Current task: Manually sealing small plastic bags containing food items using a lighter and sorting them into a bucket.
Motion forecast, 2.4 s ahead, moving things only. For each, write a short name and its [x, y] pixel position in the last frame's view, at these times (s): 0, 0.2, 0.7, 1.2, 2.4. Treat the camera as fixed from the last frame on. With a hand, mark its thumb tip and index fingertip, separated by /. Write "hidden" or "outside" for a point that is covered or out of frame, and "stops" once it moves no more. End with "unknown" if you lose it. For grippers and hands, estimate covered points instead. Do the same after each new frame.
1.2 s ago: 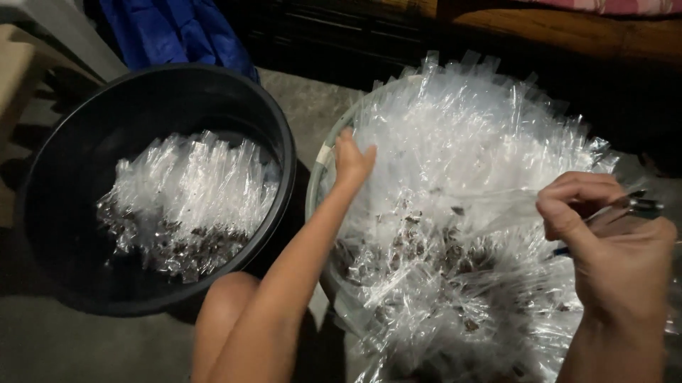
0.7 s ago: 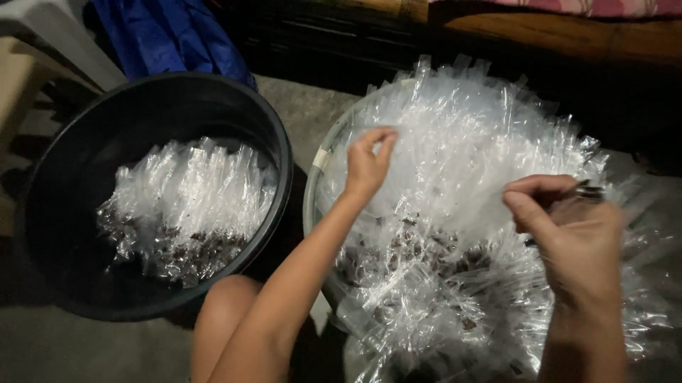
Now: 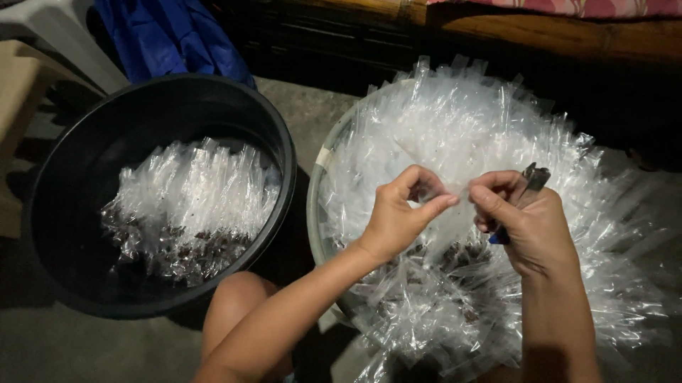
lighter with blue end: [522, 199] [545, 195] [568, 198] [652, 219] [494, 191]
bunch of small clear plastic bags: [456, 213] [469, 210] [485, 216] [528, 204] hidden
left hand: [454, 202]/[441, 193] [444, 200]/[447, 176] [440, 225]/[475, 193] [436, 146]/[432, 112] [463, 230]/[461, 248]
right hand: [476, 195]/[476, 188] [498, 187]/[503, 183] [515, 200]/[515, 177] [572, 205]/[584, 190] [510, 149]/[482, 182]

